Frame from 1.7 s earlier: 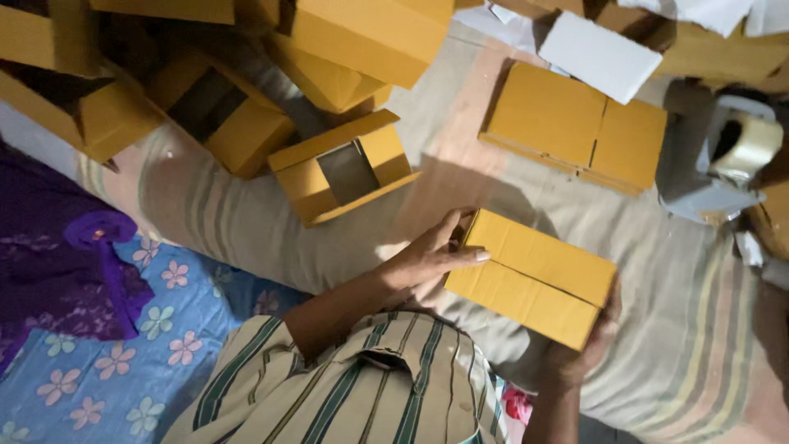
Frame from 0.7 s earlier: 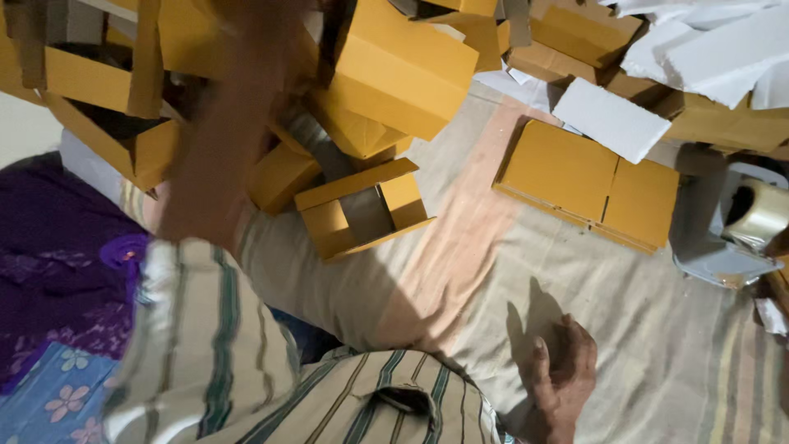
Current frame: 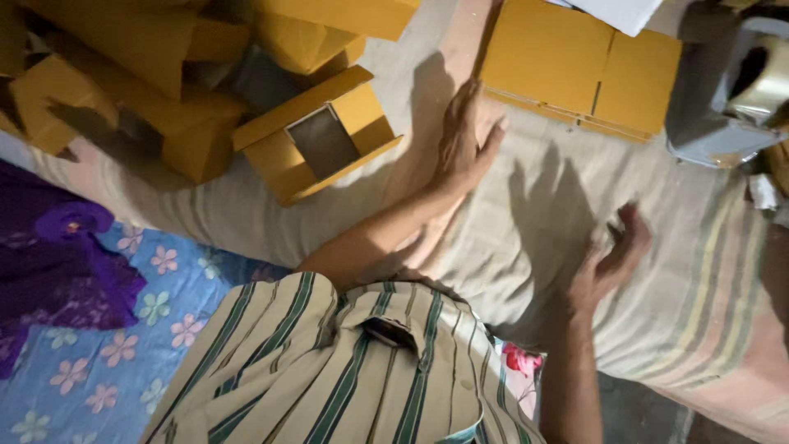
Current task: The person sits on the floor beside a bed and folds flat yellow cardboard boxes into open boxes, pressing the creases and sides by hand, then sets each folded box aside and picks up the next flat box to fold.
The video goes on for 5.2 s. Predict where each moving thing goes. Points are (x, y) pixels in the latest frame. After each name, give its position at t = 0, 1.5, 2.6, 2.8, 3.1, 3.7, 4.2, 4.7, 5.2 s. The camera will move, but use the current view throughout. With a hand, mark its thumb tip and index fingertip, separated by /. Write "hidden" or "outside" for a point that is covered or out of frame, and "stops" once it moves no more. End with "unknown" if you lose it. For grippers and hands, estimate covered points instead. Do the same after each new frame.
yellow cardboard box: (579, 64) (527, 197) (562, 190) (537, 177) (536, 178) (568, 187) (557, 187) (544, 197) (544, 198)
left hand: (507, 118)/(478, 70) (437, 174)/(417, 147) (480, 195)/(478, 143) (452, 185)/(452, 129) (442, 199)/(454, 108) (457, 192)/(485, 114) (513, 144)/(518, 103) (507, 155)/(524, 141) (466, 172)/(512, 123)
right hand: (595, 233)/(631, 209) (630, 267)/(648, 271) (606, 221)/(642, 194) (675, 194)/(665, 155) (571, 274)/(634, 212) (693, 270)/(678, 191) (621, 195)/(642, 170) (628, 205)/(614, 191) (638, 248)/(611, 191)

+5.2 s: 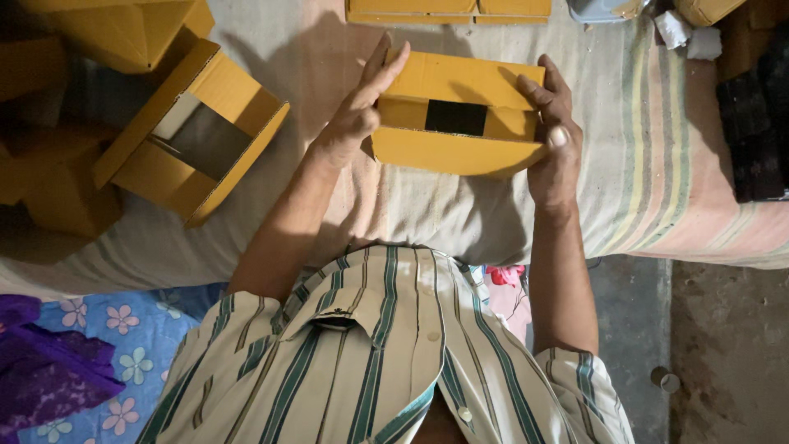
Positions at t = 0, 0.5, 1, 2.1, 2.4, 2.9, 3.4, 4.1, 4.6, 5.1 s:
left hand: (372, 117)/(405, 46) (405, 76)/(410, 45) (396, 72)/(402, 43) (421, 80)/(415, 65) (469, 82)/(473, 63) (428, 65)/(411, 64) (437, 75)/(429, 68) (442, 72)/(448, 60) (409, 172)/(406, 94) (406, 135)/(409, 108)
right hand: (562, 134)/(525, 84) (535, 99)/(538, 60) (403, 102)/(439, 48) (500, 102)/(501, 69) (499, 94)/(502, 70) (506, 104)/(502, 74) (493, 85)/(502, 74) (434, 140)/(464, 75) (486, 156)/(516, 106) (482, 147)/(485, 119)

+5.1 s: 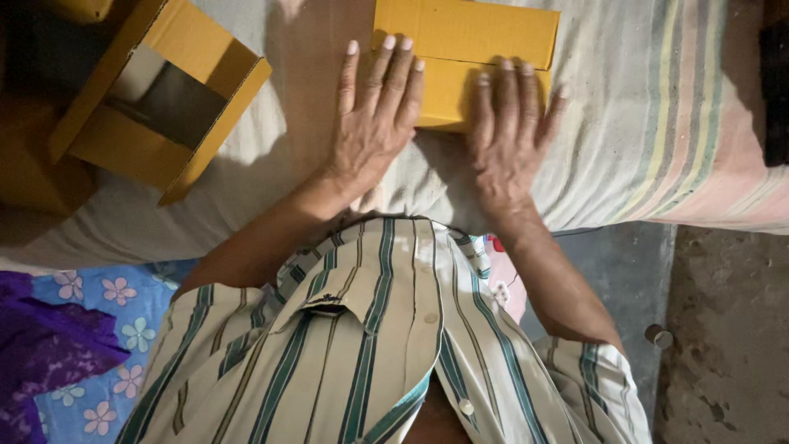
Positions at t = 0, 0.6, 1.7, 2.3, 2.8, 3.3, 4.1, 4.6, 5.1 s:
left hand: (404, 93)/(407, 62) (455, 111)/(429, 49) (409, 20)/outside (418, 143)/(420, 59) (413, 71)/(402, 47) (452, 17)/outside (460, 39)/outside (446, 11)/outside (451, 17)/outside
right hand: (489, 105)/(493, 73) (475, 127)/(517, 81) (535, 44)/(579, 5) (436, 120)/(475, 76) (471, 34)/outside (461, 32)/outside (490, 47)/outside (494, 20)/outside (468, 25)/outside

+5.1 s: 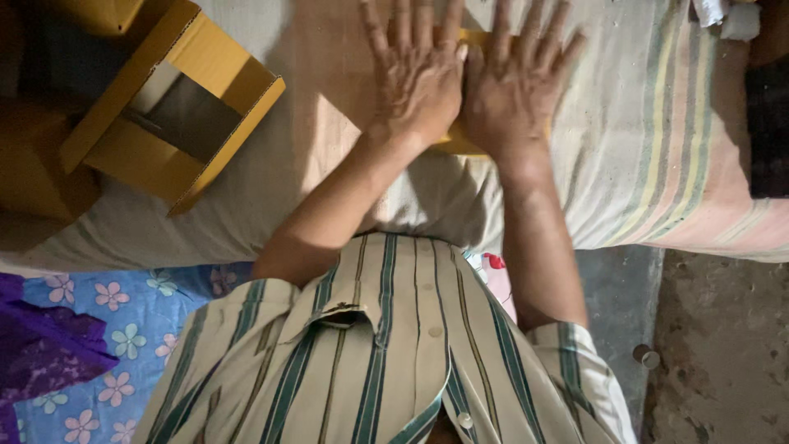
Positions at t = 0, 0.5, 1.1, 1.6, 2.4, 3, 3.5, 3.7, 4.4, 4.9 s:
left hand: (458, 44)/outside (466, 54)/outside (417, 43)/outside (421, 47)/outside (467, 45)/(465, 31) (421, 188)/(434, 83) (421, 151)/(394, 87) (404, 77)/(393, 71) (411, 55)/(398, 8) (349, 37)/(378, 19)
right hand: (475, 53)/outside (473, 53)/outside (520, 61)/(576, 5) (514, 61)/(569, 5) (497, 42)/(497, 52) (417, 156)/(470, 65) (517, 151)/(588, 112) (541, 113)/(555, 64) (530, 63)/(562, 11) (364, 58)/outside

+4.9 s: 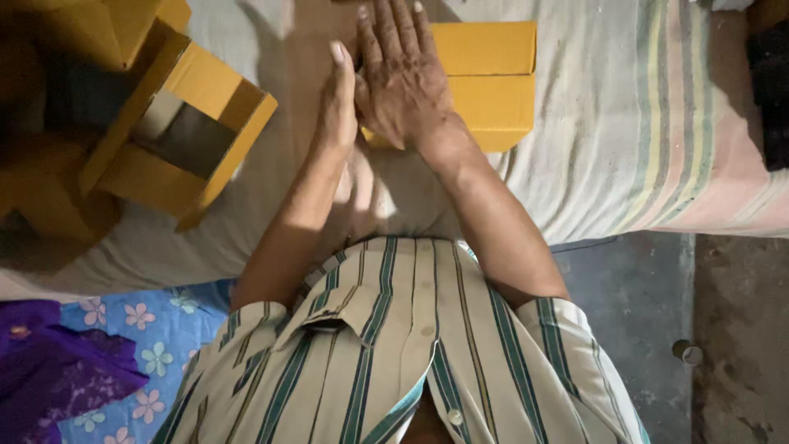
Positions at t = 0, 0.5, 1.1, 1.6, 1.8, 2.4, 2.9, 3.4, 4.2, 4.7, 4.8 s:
left hand: (337, 52)/(366, 32) (411, 43)/outside (437, 40)/outside (448, 34)/outside (408, 28)/outside (426, 30)/(410, 20) (435, 50)/(441, 30) (451, 123)/(441, 43) (435, 133)/(437, 80) (394, 83)/(370, 70) (403, 62)/(352, 35)
right hand: (353, 70)/(369, 6) (448, 45)/outside (462, 34)/outside (461, 41)/outside (514, 38)/outside (483, 34)/(492, 39) (476, 49)/(484, 39) (444, 108)/(478, 28) (459, 120)/(463, 73) (521, 64)/(548, 56) (519, 45)/(544, 30)

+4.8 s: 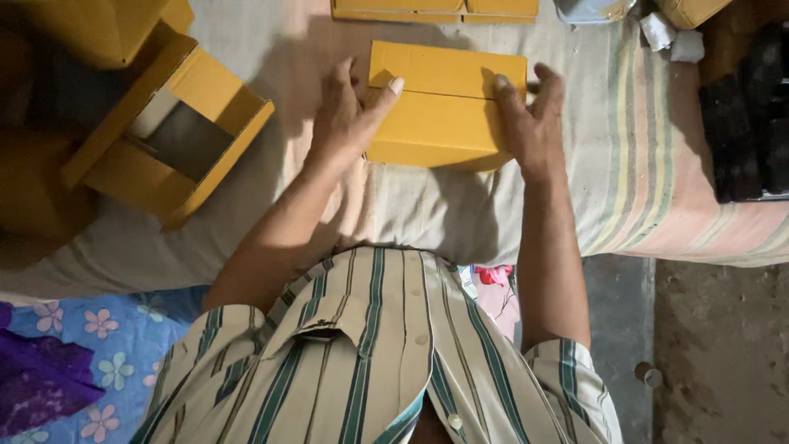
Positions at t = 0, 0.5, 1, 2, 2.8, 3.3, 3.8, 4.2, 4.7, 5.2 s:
yellow cardboard box: (444, 104) (450, 111) (435, 125) (438, 132) (428, 130) (418, 132) (421, 134) (425, 129) (419, 130) (434, 133)
left hand: (397, 82)/(349, 54) (410, 170)/(389, 84) (383, 188)/(369, 114) (397, 152)/(381, 96) (349, 122)/(351, 70) (379, 108)/(356, 64) (386, 85)/(376, 81) (423, 90)/(432, 66) (404, 82)/(398, 84) (435, 138)/(432, 83)
right hand: (506, 76)/(528, 64) (484, 159)/(505, 116) (477, 201)/(484, 147) (456, 132)/(491, 91) (482, 102)/(508, 73) (460, 108)/(497, 74) (462, 102)/(481, 86) (439, 93)/(450, 82) (431, 96)/(436, 88) (438, 135)/(467, 83)

